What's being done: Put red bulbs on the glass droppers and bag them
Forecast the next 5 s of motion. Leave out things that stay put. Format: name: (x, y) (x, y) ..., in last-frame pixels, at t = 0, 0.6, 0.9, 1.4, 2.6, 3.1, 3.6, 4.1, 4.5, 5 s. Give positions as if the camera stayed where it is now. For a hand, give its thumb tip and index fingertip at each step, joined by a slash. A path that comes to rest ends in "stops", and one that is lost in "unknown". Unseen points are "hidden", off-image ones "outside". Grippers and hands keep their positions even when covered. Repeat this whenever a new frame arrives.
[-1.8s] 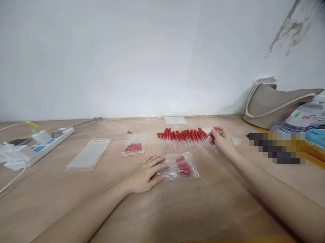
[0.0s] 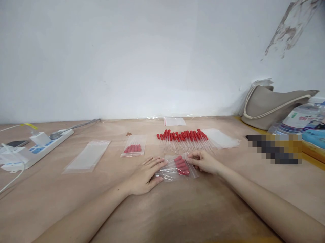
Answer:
clear zip bag with droppers: (176, 167) (177, 170) (178, 155) (145, 154) (136, 146) stops
clear zip bag: (88, 157) (88, 157) (88, 157) (88, 157) (92, 152) (171, 167) (173, 172) (175, 172) stops
glass dropper with red bulb: hidden hidden hidden hidden hidden hidden (185, 137) (192, 135) (200, 151) (189, 166)
left hand: (163, 179)/(169, 163) (161, 180)/(167, 159) (155, 162)/(154, 148) (149, 149)/(147, 145) (95, 154)/(94, 155) (162, 171)/(170, 161) (165, 179)/(171, 174) (165, 184)/(175, 174) (165, 185)/(175, 174) (166, 186)/(173, 167)
right hand: (185, 158)/(188, 162) (185, 157)/(184, 160) (188, 146)/(186, 147) (159, 162)/(164, 159) (182, 167)/(181, 166) (184, 161)/(185, 162) (185, 136)/(187, 131) (192, 135)/(197, 125) (198, 148)/(205, 144) (195, 165)/(198, 161)

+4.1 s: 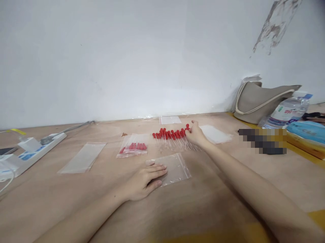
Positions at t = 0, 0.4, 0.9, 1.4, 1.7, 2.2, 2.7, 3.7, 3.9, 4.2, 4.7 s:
glass dropper with red bulb: (186, 133) (194, 148) (184, 163) (182, 159) (179, 165) (176, 170) (171, 174) stops
glass dropper with red bulb: hidden hidden hidden hidden hidden hidden hidden (186, 135) (195, 145) (190, 153) (183, 160)
left hand: (161, 183)/(171, 172) (162, 183)/(171, 171) (162, 184)/(169, 166) unknown
right hand: (186, 133)/(191, 123) (193, 145)/(199, 140) (190, 162)/(192, 158) (190, 158)/(193, 154) (188, 166)/(188, 160) (187, 169)/(187, 166) (185, 163)/(183, 165) (185, 132)/(184, 128) (195, 140)/(195, 132) (191, 149)/(196, 144) (191, 157)/(192, 154)

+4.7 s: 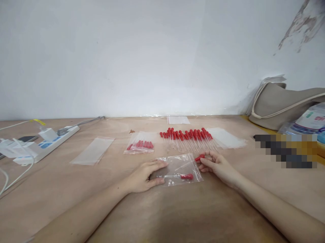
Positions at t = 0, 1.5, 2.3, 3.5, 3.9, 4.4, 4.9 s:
glass dropper with red bulb: (192, 162) (178, 172) stops
glass dropper with red bulb: hidden (174, 138) (205, 152) (177, 167) stops
glass dropper with red bulb: hidden hidden hidden hidden (194, 133) (208, 132) (199, 156)
right hand: (200, 159)/(201, 157) (174, 139)/(174, 138) (203, 151)/(212, 143) (197, 149)/(196, 150) (191, 130)/(192, 130) (208, 125)/(211, 125) (207, 147)/(211, 149)

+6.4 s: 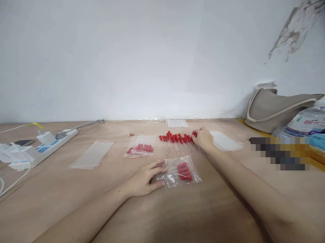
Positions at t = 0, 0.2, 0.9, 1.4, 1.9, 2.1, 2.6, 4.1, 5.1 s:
clear zip bag: (179, 171) (178, 172) (179, 171) (178, 172) (178, 172) (177, 171) (178, 171) (141, 145) (142, 146)
clear zip bag: (92, 155) (92, 155) (92, 155) (92, 155) (92, 155) (92, 155) (92, 155) (92, 155) (163, 165)
glass dropper with red bulb: (196, 137) (199, 136) (198, 156) (187, 161) (177, 163) (174, 164) (173, 165) hidden hidden
left hand: (164, 185)/(168, 169) (164, 184)/(168, 169) (164, 184)/(169, 164) (164, 183)/(169, 162) (165, 184)/(169, 162) (164, 184)/(169, 162) (163, 184)/(168, 168) (142, 139)/(138, 134) (155, 170)/(161, 157)
right hand: (192, 134)/(193, 134) (196, 131)/(197, 129) (203, 149)/(208, 150) (193, 161)/(194, 158) (187, 159)/(186, 158) (185, 160)/(186, 160) (189, 153)/(188, 156) (186, 162)/(189, 162) (185, 162)/(188, 162)

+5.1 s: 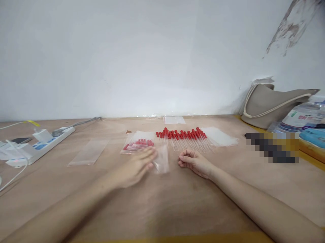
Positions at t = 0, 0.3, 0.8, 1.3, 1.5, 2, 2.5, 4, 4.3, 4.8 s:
clear zip bag: (157, 161) (167, 171) (165, 171) (166, 170) (166, 169) (166, 168) (167, 168) (172, 169) (173, 169) (170, 170)
glass dropper with red bulb: hidden hidden (176, 138) (187, 132) (193, 150) (192, 152) (178, 164) (172, 172) (172, 174) (172, 176)
left hand: (151, 166)/(157, 153) (161, 176)/(167, 168) (157, 184)/(165, 173) (158, 183)/(166, 172) (159, 183)/(167, 171) (159, 182)/(167, 169) (160, 182)/(170, 171) (158, 179)/(161, 170) (159, 184)/(166, 170) (158, 185)/(164, 172)
right hand: (180, 158)/(183, 158) (183, 143)/(184, 145) (178, 136)/(176, 135) (186, 133)/(184, 133) (193, 145)/(195, 136) (191, 150)/(197, 145) (184, 168)/(183, 163) (185, 177)/(179, 172) (184, 179)/(182, 177) (185, 175)/(178, 180)

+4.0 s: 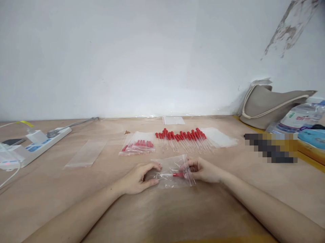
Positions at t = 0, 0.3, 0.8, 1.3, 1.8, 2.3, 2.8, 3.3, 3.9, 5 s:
glass dropper with red bulb: hidden hidden hidden hidden (176, 133) (201, 153) (183, 167) (172, 173) stops
glass dropper with red bulb: hidden hidden hidden hidden hidden hidden hidden hidden (171, 137) (183, 163)
left hand: (158, 181)/(161, 172) (158, 187)/(166, 171) (158, 188)/(164, 174) (157, 181)/(161, 179) (159, 184)/(164, 175) (159, 182)/(166, 172) (159, 181)/(164, 164) (159, 181)/(166, 169) (159, 181)/(166, 172) (159, 180)/(165, 164)
right hand: (185, 179)/(179, 173) (184, 182)/(182, 179) (185, 178)/(178, 183) (183, 146)/(181, 147) (174, 131)/(174, 132) (205, 144)/(208, 143) (190, 168)/(192, 164) (189, 165)/(185, 163) (169, 135)/(170, 136) (189, 165)/(192, 162)

